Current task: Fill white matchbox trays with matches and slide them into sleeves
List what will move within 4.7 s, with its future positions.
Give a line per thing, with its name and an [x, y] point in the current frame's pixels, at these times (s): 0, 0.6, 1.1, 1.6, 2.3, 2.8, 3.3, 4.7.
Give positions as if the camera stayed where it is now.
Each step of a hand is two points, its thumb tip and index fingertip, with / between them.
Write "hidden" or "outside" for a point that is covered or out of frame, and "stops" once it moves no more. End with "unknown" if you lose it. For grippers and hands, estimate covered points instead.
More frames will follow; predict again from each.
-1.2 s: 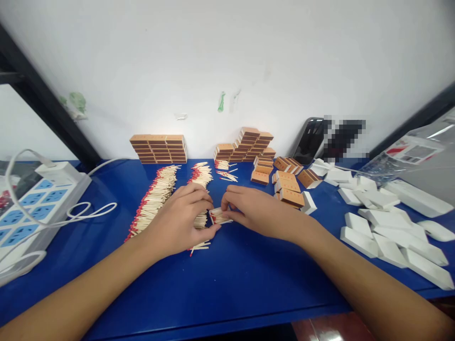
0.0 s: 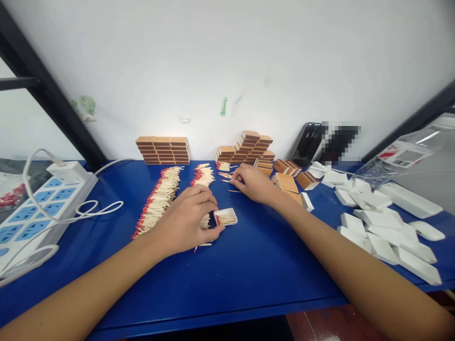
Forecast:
pinch of red-tipped matches: [227, 181] [232, 191] [226, 202] [225, 215] hidden hidden hidden hidden
small bunch of red-tipped matches: [225, 175] [225, 175] [225, 175] [225, 175] [227, 183] [232, 192] [231, 193] [227, 191]
right hand: [232, 179]/[235, 184] [236, 190]/[240, 194] [230, 200]/[234, 206] [231, 203]/[232, 207] [238, 184]/[240, 188] [245, 193]/[247, 196] [238, 197]/[239, 197] [229, 212]/[231, 215]

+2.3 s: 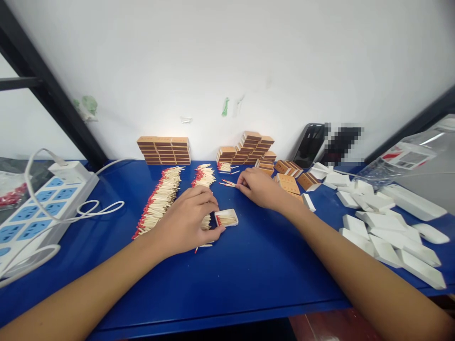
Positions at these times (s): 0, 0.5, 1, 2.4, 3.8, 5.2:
small bunch of red-tipped matches: [229, 184] [234, 193] [232, 194] [229, 191] [233, 198] [234, 196]
right hand: [240, 184]/[241, 189] [247, 194]/[249, 197] [239, 197]/[241, 198] [230, 212]/[232, 216] [243, 196]/[247, 201] [242, 191]/[245, 193]

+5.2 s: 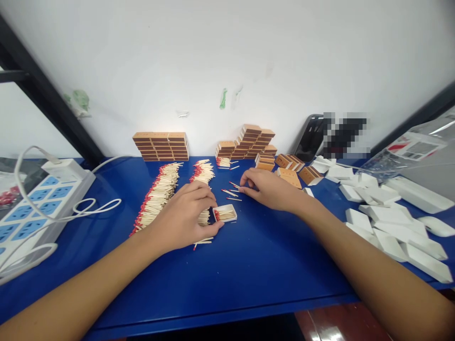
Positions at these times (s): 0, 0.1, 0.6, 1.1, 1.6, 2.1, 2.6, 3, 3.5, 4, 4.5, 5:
small bunch of red-tipped matches: [232, 191] [233, 191] [233, 191] [233, 191] [231, 191] [230, 195] [235, 188] [232, 193] [231, 195] [228, 193] [228, 193] [224, 212]
right hand: [241, 187]/[244, 188] [242, 187]/[245, 188] [245, 190]/[249, 193] [243, 188]/[247, 192] [242, 185]/[243, 189] [237, 193]/[239, 198] [250, 183]/[250, 187] [242, 189]/[244, 193] [236, 195]/[239, 198] [233, 194]/[236, 194] [236, 192]/[237, 195] [234, 197]/[236, 200]

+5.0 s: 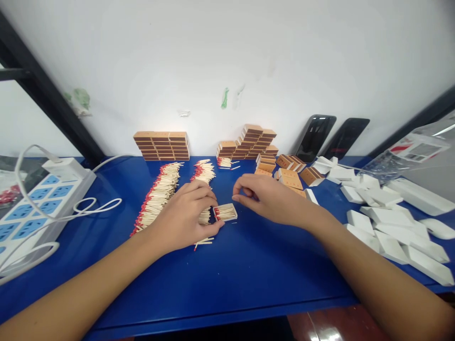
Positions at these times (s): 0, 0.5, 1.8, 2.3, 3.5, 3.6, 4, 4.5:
few red-tipped matches: hidden [226, 168] [227, 181] [227, 183] [230, 187] [229, 188] [229, 191] [228, 192]
right hand: [235, 198]/[237, 201] [239, 169]/[238, 167] [232, 175]/[234, 179] [226, 184]/[231, 185] [234, 187]/[235, 189] [232, 189]/[233, 191] [228, 186]/[228, 189] [235, 192]/[239, 196]

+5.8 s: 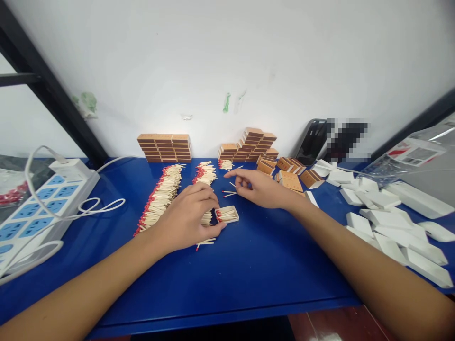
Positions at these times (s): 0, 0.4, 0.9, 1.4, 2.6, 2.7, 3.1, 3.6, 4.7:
few red-tipped matches: [230, 192] [230, 192] [231, 193] [229, 193] [233, 192] [233, 192] [234, 191] [232, 189] [225, 204]
left hand: [225, 223]/[222, 214] [224, 223]/[222, 215] [224, 223]/[221, 214] [224, 223]/[221, 214] [225, 224]/[222, 213] [224, 225]/[222, 213] [224, 222]/[222, 214] [223, 214]/[220, 206] [223, 217]/[221, 209]
right hand: [238, 188]/[226, 181] [229, 181]/[230, 182] [235, 186]/[237, 190] [236, 190]/[238, 194] [238, 188]/[242, 194] [238, 188]/[242, 194] [239, 187]/[243, 193] [237, 186]/[242, 193] [232, 199]/[236, 204]

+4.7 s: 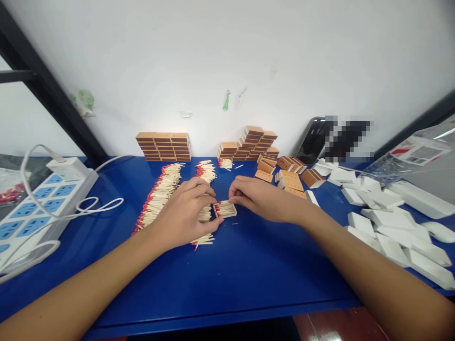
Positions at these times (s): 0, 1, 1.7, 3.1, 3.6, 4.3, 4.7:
red-tipped match: hidden hidden hidden [230, 179] [230, 197] [224, 206] hidden
right hand: [231, 198]/[235, 203] [230, 211]/[227, 213] [231, 183]/[234, 188] [231, 177]/[234, 180] [239, 191]/[240, 196] [235, 208]/[233, 211] [243, 171]/[242, 174]

